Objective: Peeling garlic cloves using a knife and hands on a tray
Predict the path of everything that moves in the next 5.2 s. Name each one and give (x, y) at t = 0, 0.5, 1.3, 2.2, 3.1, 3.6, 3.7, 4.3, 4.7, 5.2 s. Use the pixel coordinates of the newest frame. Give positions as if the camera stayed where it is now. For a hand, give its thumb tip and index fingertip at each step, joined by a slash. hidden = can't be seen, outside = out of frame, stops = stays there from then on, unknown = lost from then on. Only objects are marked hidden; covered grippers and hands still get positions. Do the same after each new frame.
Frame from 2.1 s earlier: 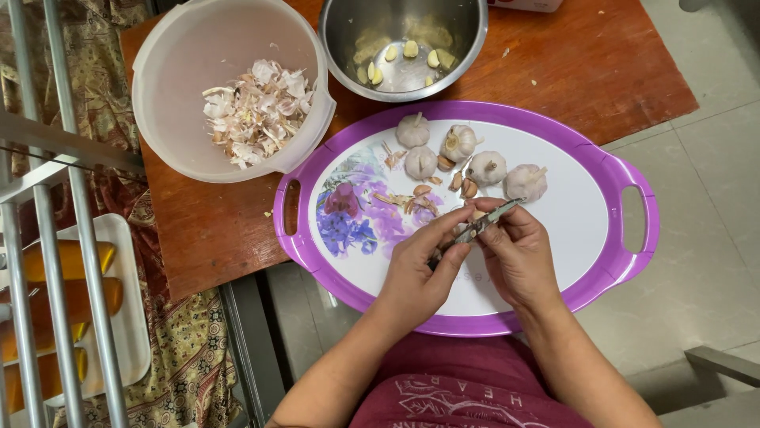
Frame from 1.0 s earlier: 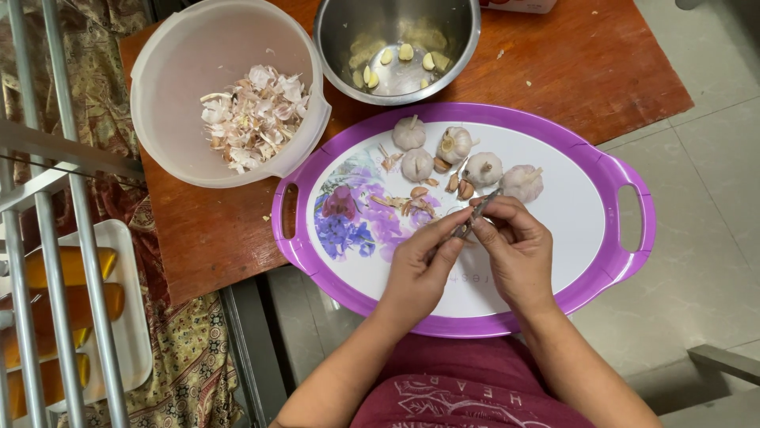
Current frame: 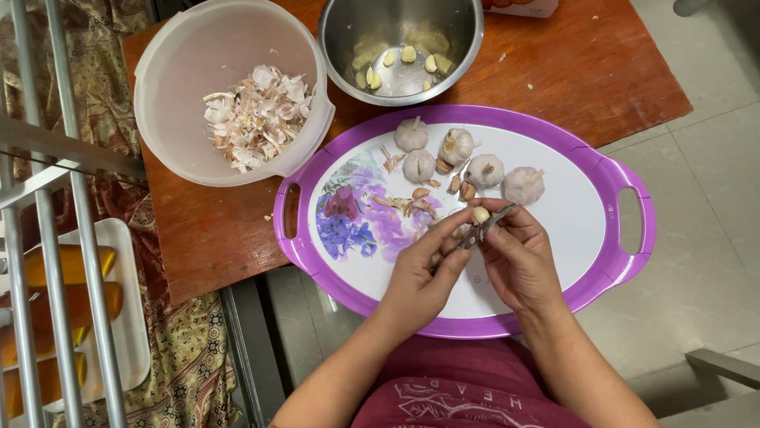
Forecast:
small knife: (483, 226) (456, 195) (487, 228) (460, 205) (491, 226) (486, 228) (485, 229) (485, 229) (472, 219) (467, 222)
left hand: (465, 250)/(467, 209) (442, 235)/(454, 200) (460, 252)/(475, 223) (445, 238)/(459, 205) (462, 251)/(479, 220) (468, 250)/(479, 213) (469, 250)/(481, 213) (471, 251)/(480, 214) (457, 247)/(474, 215) (452, 241)/(466, 210)
right hand: (487, 227)/(486, 203) (483, 233)/(486, 205) (484, 232)/(484, 207) (484, 233)/(486, 205) (490, 228)/(498, 209) stops

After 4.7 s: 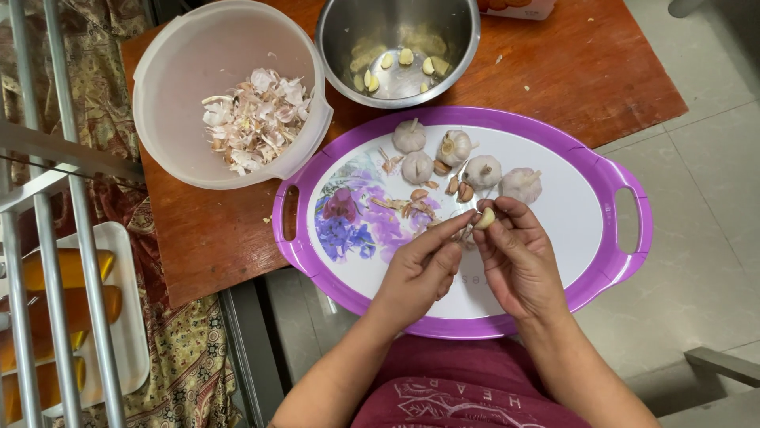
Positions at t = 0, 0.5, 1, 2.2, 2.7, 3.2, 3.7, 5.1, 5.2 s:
small knife: (470, 221) (465, 224) (466, 220) (465, 213) (464, 224) (460, 226) (402, 199) (419, 209) (438, 211)
garlic clove: (484, 219) (482, 220) (482, 220) (479, 218) (479, 220) (475, 219) (471, 143) (403, 59) (403, 59)
garlic clove: (441, 168) (441, 168) (441, 168) (441, 168) (441, 168) (441, 168) (441, 168) (451, 217) (450, 219)
left hand: (456, 249)/(472, 217) (450, 243)/(464, 212) (449, 242)/(463, 212) (454, 241)/(465, 205) (450, 242)/(462, 211) (457, 239)/(467, 205) (391, 223)/(398, 205) (412, 230)/(417, 209) (426, 232)/(432, 209)
right hand: (492, 228)/(499, 205) (491, 227)/(499, 205) (490, 225)/(491, 205) (482, 229)/(483, 202) (486, 229)/(486, 201) (480, 225)/(478, 202) (479, 150)/(477, 130) (459, 220)/(457, 202) (461, 223)/(458, 207)

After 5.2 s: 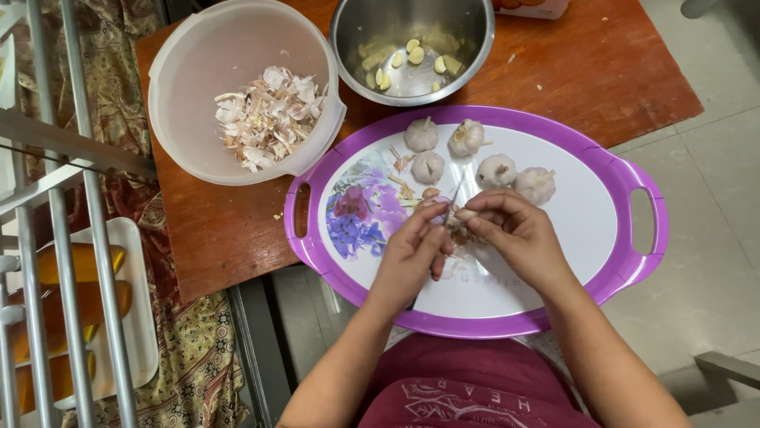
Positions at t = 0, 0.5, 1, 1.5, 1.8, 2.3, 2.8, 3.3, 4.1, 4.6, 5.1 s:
small knife: (450, 208) (489, 221) (499, 228) (493, 232) (493, 230) (494, 230) (502, 232) (505, 227) (500, 207) (472, 222) (465, 199)
garlic clove: (462, 215) (486, 210) (484, 211) (493, 210) (488, 221) (490, 221) (494, 220) (496, 219) (491, 204) (489, 219) (494, 212)
left hand: (438, 229)/(444, 206) (477, 241)/(482, 202) (480, 248)/(490, 212) (478, 250)/(478, 208) (475, 250)/(475, 209) (480, 249)/(484, 216) (484, 249)/(492, 216) (486, 247)/(497, 219) (482, 228)/(488, 205) (468, 226)/(477, 206) (456, 220)/(459, 195)
right hand: (473, 219)/(471, 204) (492, 216)/(487, 195) (499, 216)/(484, 191) (499, 224)/(496, 189) (488, 233)/(493, 205) (488, 230)/(491, 207) (500, 221)/(491, 196) (497, 221)/(494, 197) (499, 212)/(496, 193) (498, 221)/(494, 204) (497, 224)/(496, 194)

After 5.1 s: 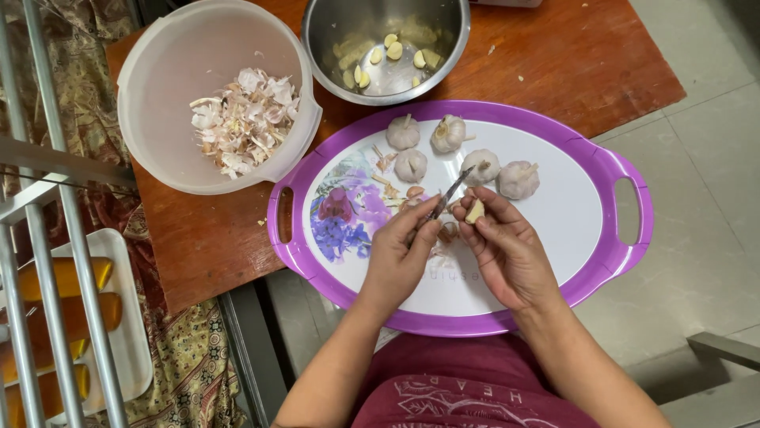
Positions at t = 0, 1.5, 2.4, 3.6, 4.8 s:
small knife: (444, 200) (453, 227) (434, 205) (472, 221) (470, 214)
left hand: (435, 222)/(438, 196) (441, 237)/(449, 215) (426, 223)/(430, 197) (460, 242)/(461, 204) (455, 239)/(463, 209)

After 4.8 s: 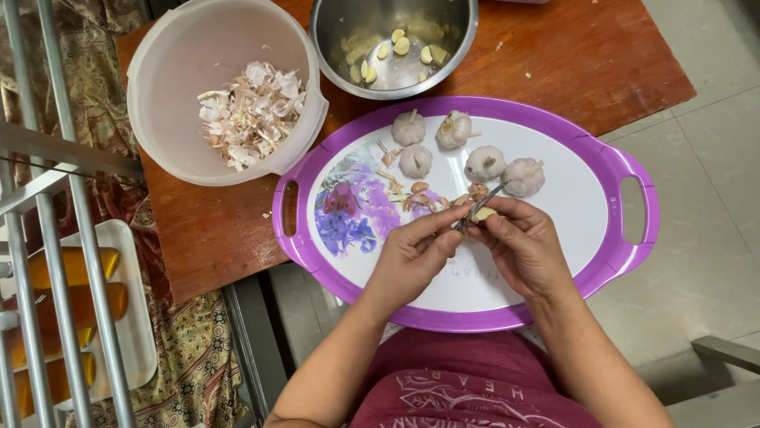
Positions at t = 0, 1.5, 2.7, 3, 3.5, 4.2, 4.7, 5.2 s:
small knife: (476, 208) (483, 204) (477, 217) (474, 206) (474, 203) (468, 207) (461, 215) (436, 211)
left hand: (460, 232)/(469, 202) (452, 229)/(466, 202) (462, 238)/(471, 196) (452, 233)/(465, 204) (451, 236)/(461, 203) (449, 234)/(465, 203) (445, 238)/(459, 206) (422, 237)/(427, 199)
right hand: (488, 218)/(484, 203) (475, 225)/(477, 194) (474, 224)/(477, 198) (476, 222)/(479, 202) (476, 216)/(476, 200) (474, 223)/(482, 180) (476, 222)/(491, 176) (480, 219)/(484, 172)

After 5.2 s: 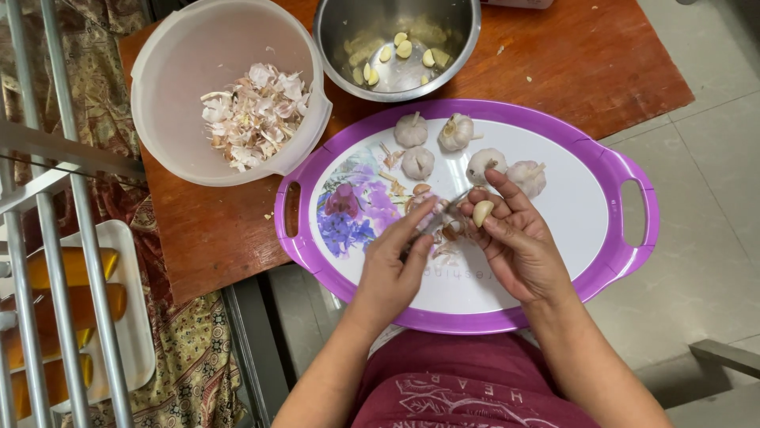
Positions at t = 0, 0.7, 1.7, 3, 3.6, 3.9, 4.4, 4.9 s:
small knife: (442, 214) (477, 217) (462, 213) (485, 217) (464, 198) (482, 223) (491, 215) (480, 221)
left hand: (427, 240)/(433, 202) (451, 238)/(467, 207) (451, 231)/(464, 195) (470, 239)/(480, 202) (444, 233)/(457, 202) (465, 243)/(476, 205) (458, 246)/(477, 218) (463, 242)/(476, 210)
right hand: (485, 223)/(488, 176) (479, 228)/(499, 177) (480, 224)/(509, 170) (483, 220)/(504, 173) (488, 222)/(492, 177) (484, 226)/(497, 176) (483, 232)/(507, 175) (482, 227)/(506, 173)

